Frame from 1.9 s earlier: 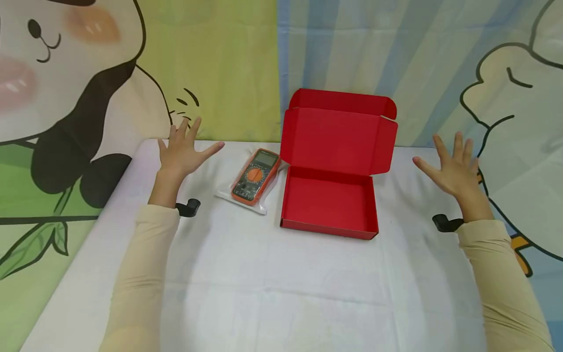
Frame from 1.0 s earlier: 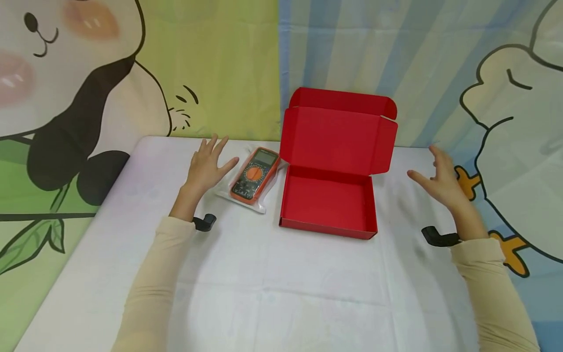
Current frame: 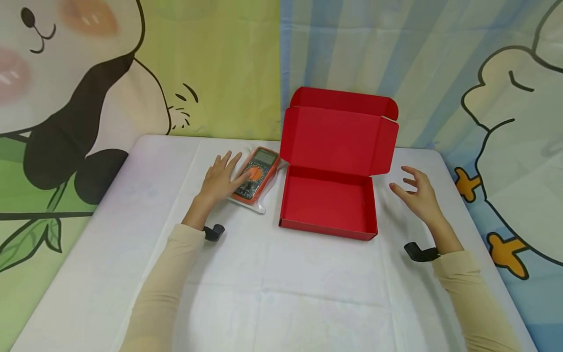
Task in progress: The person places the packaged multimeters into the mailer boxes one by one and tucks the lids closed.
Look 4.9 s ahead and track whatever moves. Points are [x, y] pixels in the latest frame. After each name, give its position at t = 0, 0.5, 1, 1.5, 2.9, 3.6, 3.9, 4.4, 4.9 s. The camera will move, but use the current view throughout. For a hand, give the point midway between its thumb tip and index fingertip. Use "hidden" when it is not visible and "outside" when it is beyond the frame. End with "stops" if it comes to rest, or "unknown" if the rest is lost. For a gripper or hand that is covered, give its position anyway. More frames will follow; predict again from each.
left hand: [242, 164] [251, 171] [258, 178] [261, 176] [256, 174] [250, 173] [249, 174] [246, 175] [246, 179]
right hand: [397, 175] [385, 183] [372, 187] [368, 191] stops

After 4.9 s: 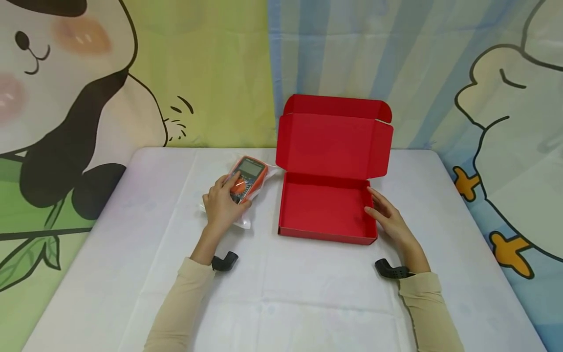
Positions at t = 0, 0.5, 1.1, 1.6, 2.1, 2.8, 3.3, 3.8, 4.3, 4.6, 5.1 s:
bagged orange multimeter: [240, 184] [240, 186] [248, 190] [254, 189] [272, 192] [286, 201] [297, 204] [306, 206] [314, 207] [318, 208] [321, 208]
left hand: [242, 186] [242, 188] [249, 193] [254, 192] [270, 197] [284, 206] [297, 210] [304, 212] [312, 213] [316, 213] [317, 214]

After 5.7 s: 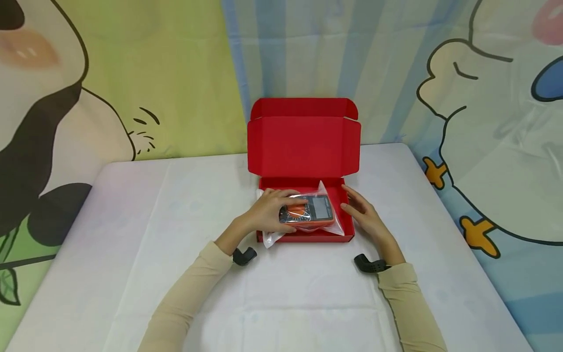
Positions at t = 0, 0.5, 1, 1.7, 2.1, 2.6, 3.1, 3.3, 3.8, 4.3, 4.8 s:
left hand: [300, 217] [305, 216] [301, 214] [300, 214] [300, 205] [266, 159] [246, 136] [246, 136] [249, 138] [252, 143] [253, 148]
right hand: [341, 196] [341, 195] [340, 196] [340, 195] [351, 189] [365, 162] [365, 137] [364, 137] [361, 138] [353, 141] [358, 147]

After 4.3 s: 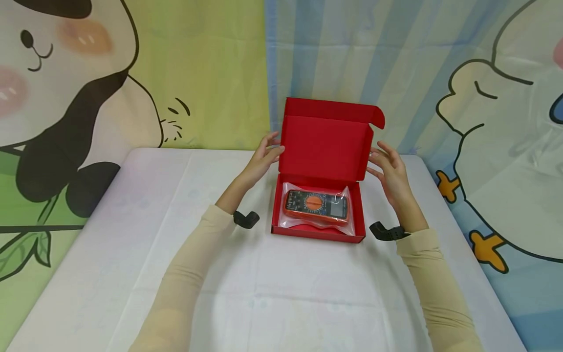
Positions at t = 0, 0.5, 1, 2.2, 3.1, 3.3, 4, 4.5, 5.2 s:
red cardboard mailer box: [322, 181] [323, 182] [324, 183] [323, 188] [323, 194] [321, 196] [321, 201] [321, 204] [321, 207]
left hand: [278, 140] [278, 144] [279, 150] [280, 157] [278, 156] [274, 161] [278, 174] [275, 195] [275, 220]
right hand: [374, 146] [378, 152] [377, 157] [379, 173] [381, 176] [392, 174] [391, 181] [384, 201] [378, 222]

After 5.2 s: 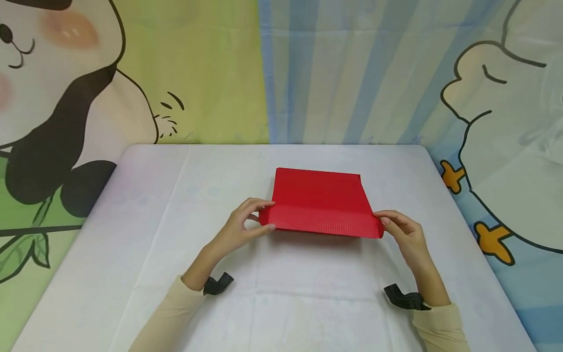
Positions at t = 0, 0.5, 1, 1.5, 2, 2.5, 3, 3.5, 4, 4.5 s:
left hand: [272, 217] [272, 224] [273, 230] [272, 232] [272, 234] [273, 236] [272, 234] [272, 233] [273, 229] [275, 224]
right hand: [379, 218] [374, 225] [370, 231] [368, 234] [364, 239] [359, 244] [361, 244] [366, 240] [361, 236] [351, 233]

